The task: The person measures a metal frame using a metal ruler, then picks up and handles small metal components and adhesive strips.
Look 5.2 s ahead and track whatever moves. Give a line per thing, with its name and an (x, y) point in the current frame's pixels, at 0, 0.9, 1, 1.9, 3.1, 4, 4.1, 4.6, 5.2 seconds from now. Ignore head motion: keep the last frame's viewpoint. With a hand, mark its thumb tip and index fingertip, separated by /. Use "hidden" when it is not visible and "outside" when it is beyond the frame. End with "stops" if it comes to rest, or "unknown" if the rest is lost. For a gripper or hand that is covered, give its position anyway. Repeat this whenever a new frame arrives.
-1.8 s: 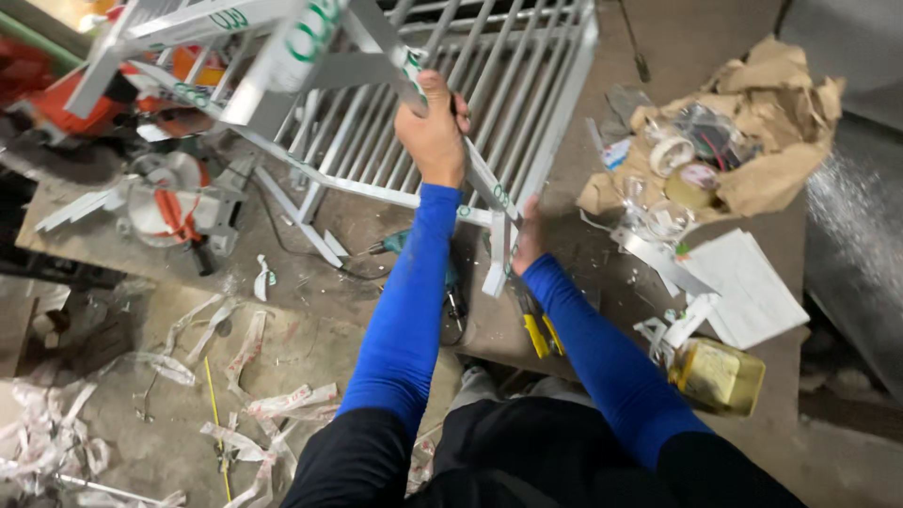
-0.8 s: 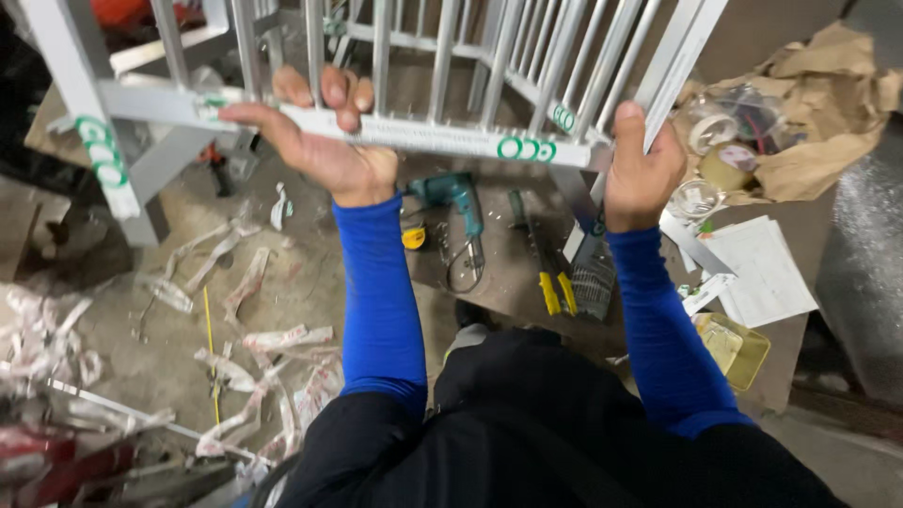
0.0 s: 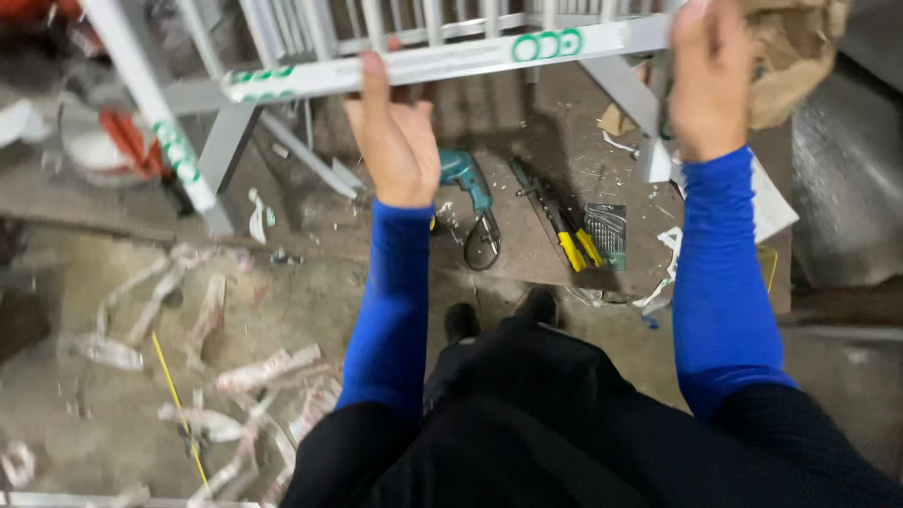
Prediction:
aluminium barred frame: (409, 49) (451, 44) (451, 57) (429, 47) (421, 71) (426, 87) (424, 83) (430, 85) (432, 79)
metal try square ruler: (717, 179) (717, 179) (719, 175) (822, 102) (687, 122) (659, 131) (655, 131) (650, 130) (634, 118)
left hand: (367, 69)/(362, 48) (597, 62)/(603, 59) (588, 63)/(595, 65) (657, 111)/(636, 85) (649, 139)/(643, 114) (657, 153)/(652, 124) stops
right hand: (694, 12)/(678, 22) (690, 203)/(722, 204) (684, 212)/(716, 207) (790, 155)/(807, 144) (696, 123)/(693, 89) (700, 131)/(693, 90) (702, 130)/(692, 92) (703, 133)/(694, 92) (712, 128)/(707, 94)

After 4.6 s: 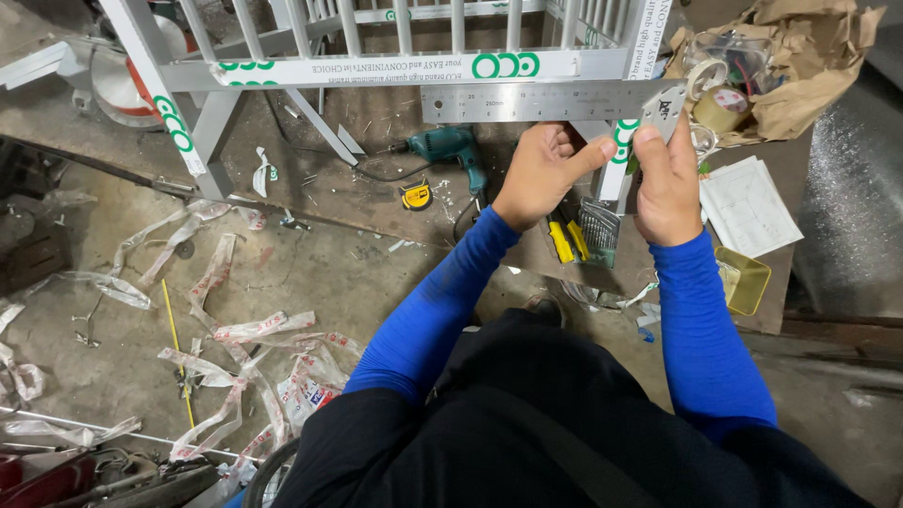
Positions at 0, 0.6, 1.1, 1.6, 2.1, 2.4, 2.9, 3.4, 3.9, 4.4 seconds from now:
aluminium barred frame: (395, 54) (400, 49) (387, 5) (402, 47) (399, 9) outside outside (515, 46) (461, 43) (476, 65)
metal try square ruler: (560, 102) (565, 97) (728, 195) (666, 204) stops
left hand: (608, 150)/(611, 123) (611, 146)/(612, 121) (597, 136)/(584, 98) (591, 188)/(585, 167) outside outside outside (630, 30)/(628, 7) (656, 14)/outside (346, 40)/(336, 27)
right hand: (646, 131)/(644, 90) (660, 129)/(661, 97) (766, 199)/(741, 207) (712, 127)/(723, 117) (647, 54)/(659, 56) (714, 39)/(711, 25) (662, 121)/(646, 111) (624, 155)/(610, 158) (649, 193)/(657, 183) (621, 123)/(669, 122)

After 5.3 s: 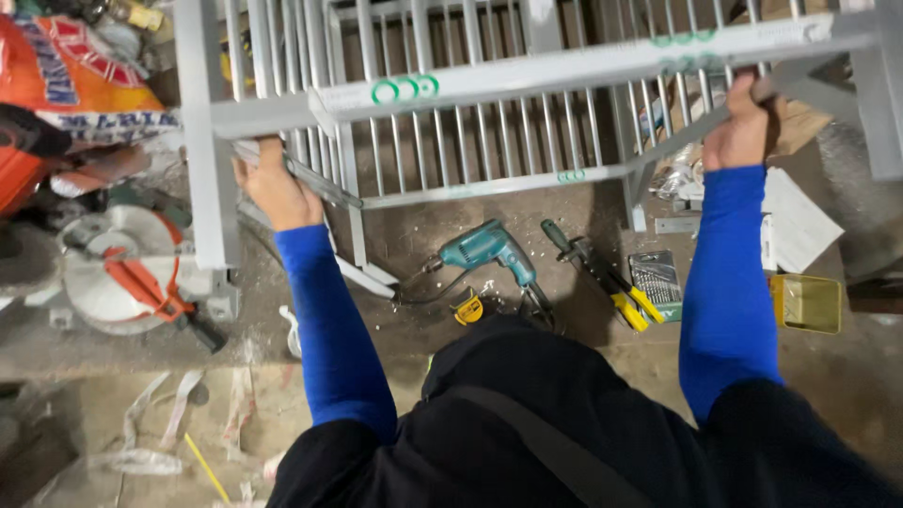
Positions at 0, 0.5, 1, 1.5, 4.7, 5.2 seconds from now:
aluminium barred frame: (508, 99) (469, 121) (475, 111) (496, 113) hidden (590, 111)
left hand: (272, 137)/(259, 127) (270, 122)/(252, 112) (293, 130)/(281, 116) (296, 128)/(291, 123) unknown
right hand: (733, 88)/(753, 68) (698, 56)/(695, 42) (709, 53)/(707, 47) (720, 62)/(722, 60) unknown

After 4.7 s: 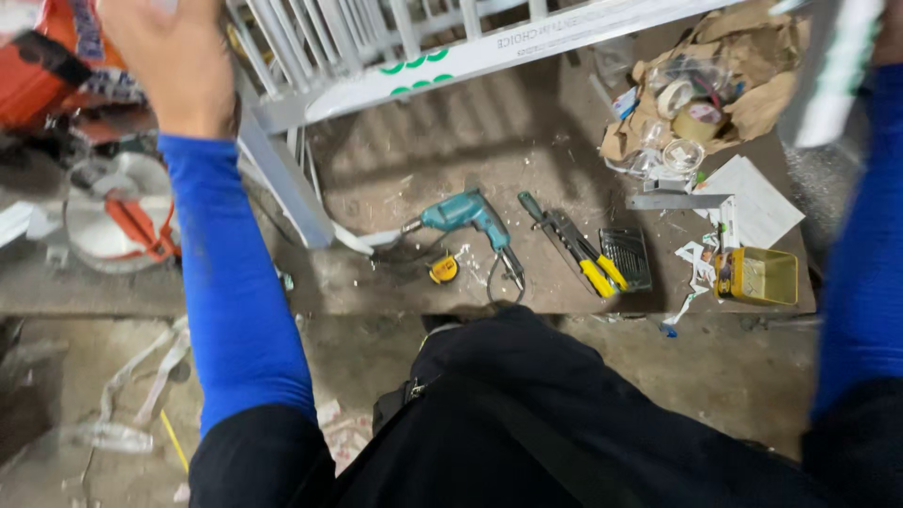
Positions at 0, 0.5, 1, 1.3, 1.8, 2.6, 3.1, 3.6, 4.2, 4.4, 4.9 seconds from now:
aluminium barred frame: hidden (507, 72) (481, 55) (457, 55) (471, 48) (492, 40) (508, 54) (526, 62) (525, 71) (524, 70) (530, 60)
metal try square ruler: (684, 202) (684, 202) (684, 202) (684, 202) (686, 199) (862, 50) (729, 61) (728, 70) stops

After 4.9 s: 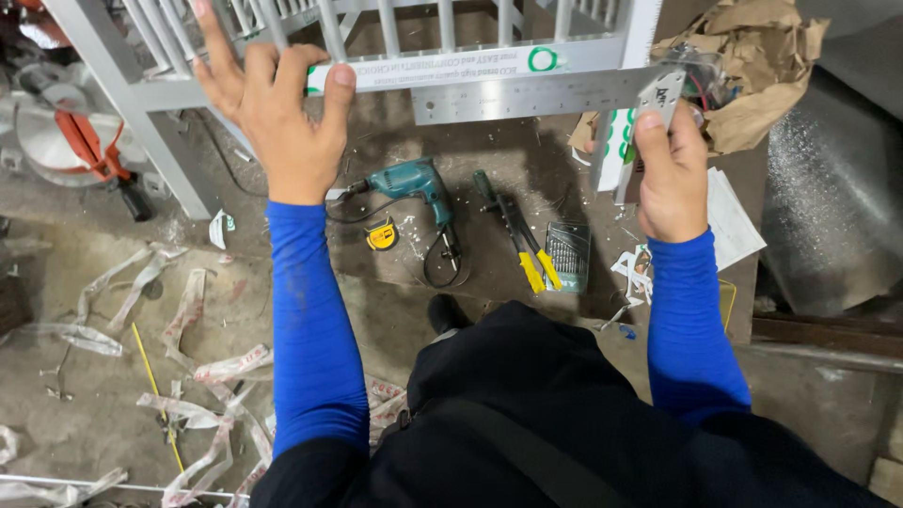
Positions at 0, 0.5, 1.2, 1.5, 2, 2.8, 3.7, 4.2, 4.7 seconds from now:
aluminium barred frame: (381, 49) (386, 55) (410, 57) (410, 58) (412, 62) (413, 63) (392, 59) (387, 55) (409, 12)
metal try square ruler: (557, 95) (555, 98) (568, 92) (570, 97) (566, 93) (565, 91) (552, 94) (555, 90) (673, 192)
left hand: (351, 66)/(329, 67) (364, 77)/(332, 67) (379, 74)/(337, 55) (379, 73)/(337, 55) (377, 73)/(336, 51) (400, 74)/(332, 22) (390, 74)/(326, 48) (395, 76)/(334, 54) (426, 79)/(325, 9)
right hand: (651, 114)/(634, 96) (641, 118)/(629, 90) (652, 113)/(642, 94) (654, 112)/(637, 101) (656, 113)/(645, 96) (656, 112)/(647, 94) (646, 113)/(638, 82) (653, 112)/(646, 80) (688, 198)/(674, 199)

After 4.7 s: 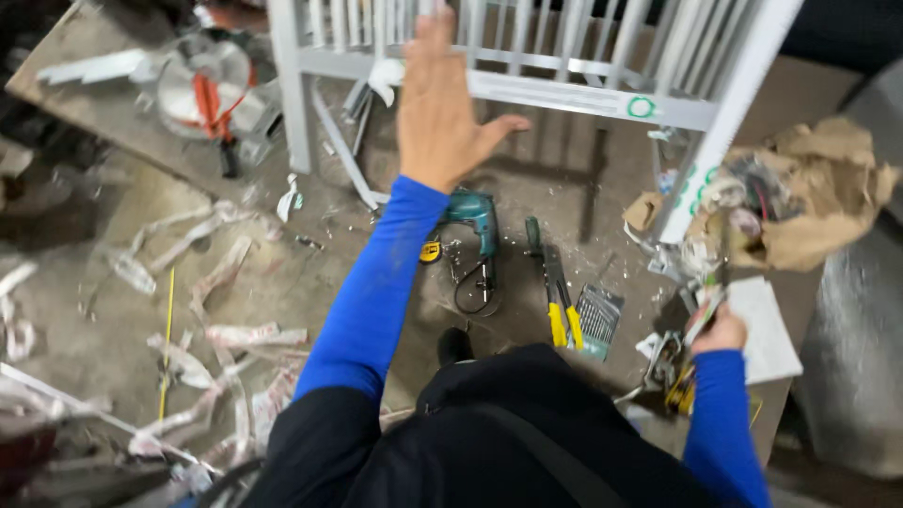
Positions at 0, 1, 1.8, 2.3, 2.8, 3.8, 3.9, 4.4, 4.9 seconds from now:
aluminium barred frame: (522, 63) (500, 64) (490, 82) (495, 102) (495, 102) (469, 98) (453, 94) (431, 88) (441, 93)
metal try square ruler: (715, 282) (667, 295) (657, 273) (661, 270) (690, 269) (283, 126) (316, 142) (300, 127) (302, 128)
left hand: (524, 118)/(462, 45) (506, 91)/(507, 81) (499, 136)/(495, 72) (455, 157)/(415, 89) (390, 174)/(395, 125) (194, 131)/(225, 135) (216, 130)/(247, 134) (222, 106)/(245, 117) (234, 112)/(251, 109)
right hand: (729, 291)/(715, 289) (579, 243)/(587, 242) (681, 314)/(704, 333) (689, 306)/(704, 308) (600, 286)/(630, 274) (467, 134)/(468, 128) (455, 128)/(456, 124) (444, 123)/(444, 122) (458, 122)/(454, 127)

